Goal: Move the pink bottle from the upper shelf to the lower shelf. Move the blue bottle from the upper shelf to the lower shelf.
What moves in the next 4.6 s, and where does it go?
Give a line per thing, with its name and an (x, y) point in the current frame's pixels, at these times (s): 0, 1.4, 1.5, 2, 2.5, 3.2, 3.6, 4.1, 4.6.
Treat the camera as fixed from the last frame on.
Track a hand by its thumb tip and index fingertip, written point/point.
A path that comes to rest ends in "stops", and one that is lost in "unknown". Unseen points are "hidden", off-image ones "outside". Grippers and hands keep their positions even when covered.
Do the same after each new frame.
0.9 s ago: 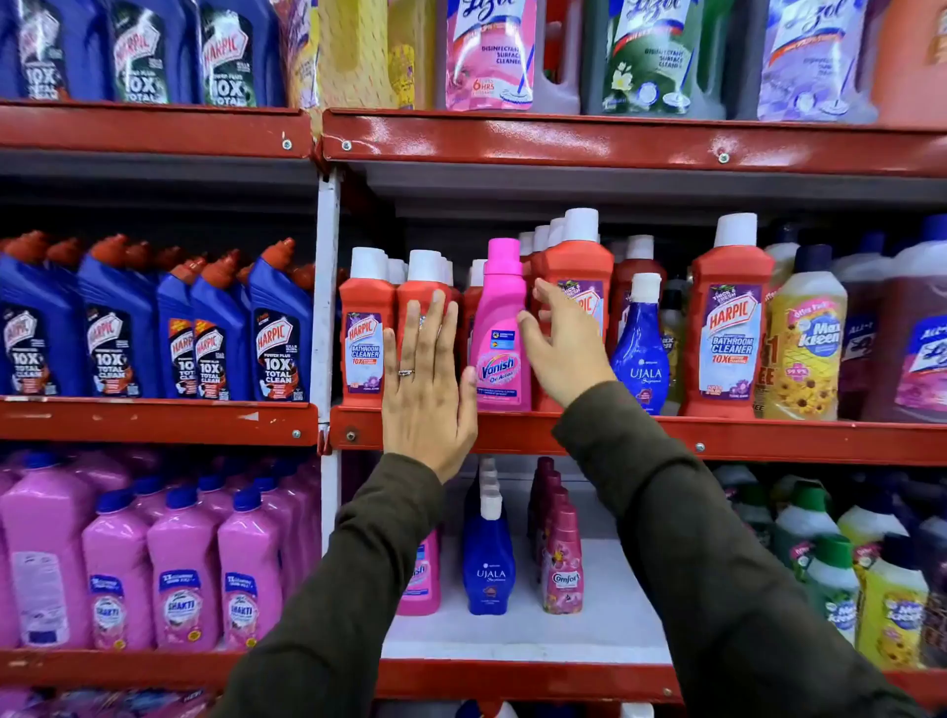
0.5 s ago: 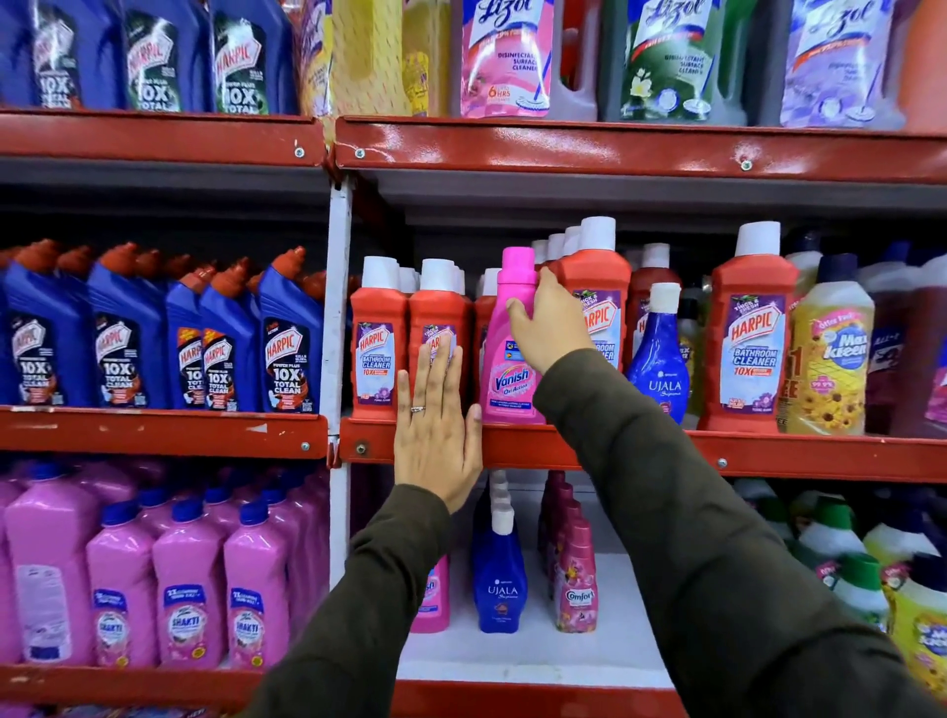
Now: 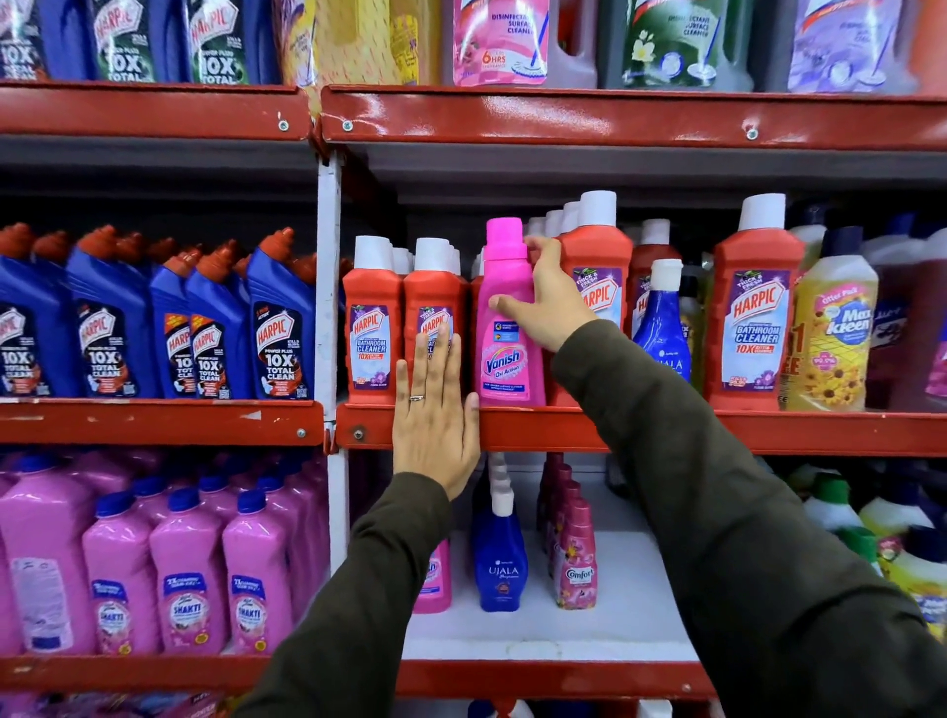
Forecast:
pink Vanish bottle: (507, 318) (446, 560) (435, 562) stops
blue Ujala bottle: (661, 335) (661, 335) (661, 335) (661, 335) (661, 335) (661, 335) (656, 341) (661, 337) (585, 522)
left hand: (466, 392)/(446, 337) (423, 617)/(398, 560) (422, 615)/(395, 561) (419, 612)/(393, 564) (462, 584)/(436, 523) (554, 406)/(528, 355) (553, 405)/(529, 353) (551, 409)/(531, 356) (513, 550)/(497, 489)
right hand: (496, 303)/(525, 249) (441, 561)/(457, 512) (432, 562)/(446, 514) (417, 558)/(435, 506) (476, 516)/(483, 491) (672, 330)/(689, 296) (662, 324)/(660, 310) (665, 306)/(669, 289) (588, 494)/(590, 467)

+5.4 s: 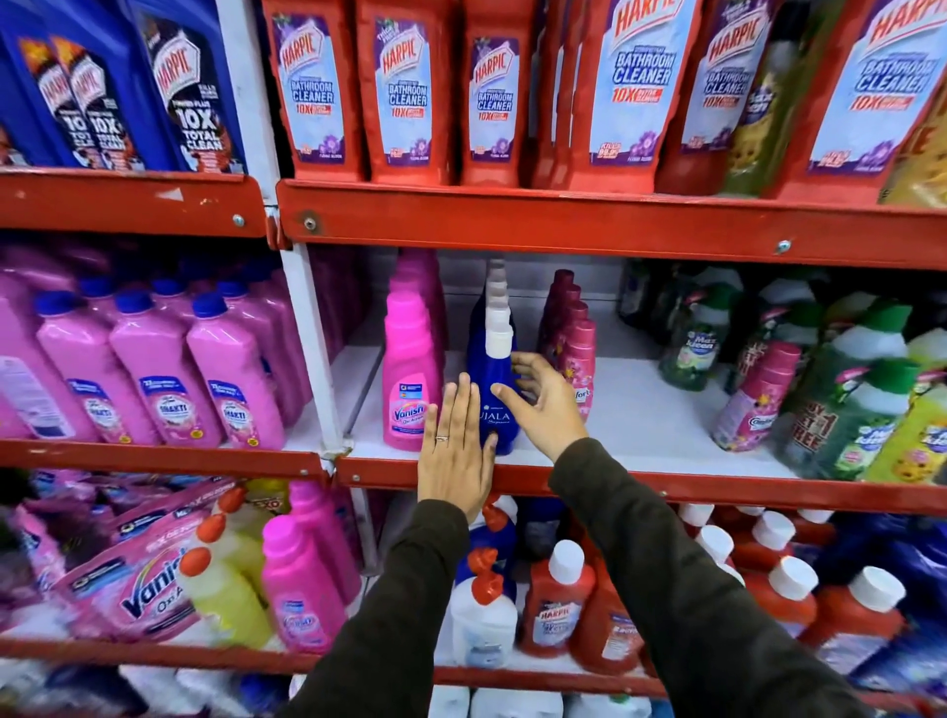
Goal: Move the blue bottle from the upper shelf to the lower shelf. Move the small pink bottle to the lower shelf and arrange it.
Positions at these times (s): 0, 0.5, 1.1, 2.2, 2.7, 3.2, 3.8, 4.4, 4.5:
small pink Comfort bottle: (756, 397) (756, 397) (768, 390) (589, 391) (577, 401) stops
left hand: (486, 431)/(461, 381) (488, 432)/(462, 381) (486, 432)/(463, 383) (486, 432)/(462, 384) (487, 432)/(464, 383) (582, 429)/(558, 387) (566, 402)/(563, 398) (457, 399)/(463, 394) (458, 397)/(468, 395)
right hand: (494, 390)/(504, 360) (510, 390)/(529, 352) (745, 392)/(799, 381) (577, 378)/(610, 363) (562, 388)/(596, 368) (646, 390)/(617, 395) (627, 392)/(587, 396) (534, 401)/(510, 394) (531, 404)/(507, 398)

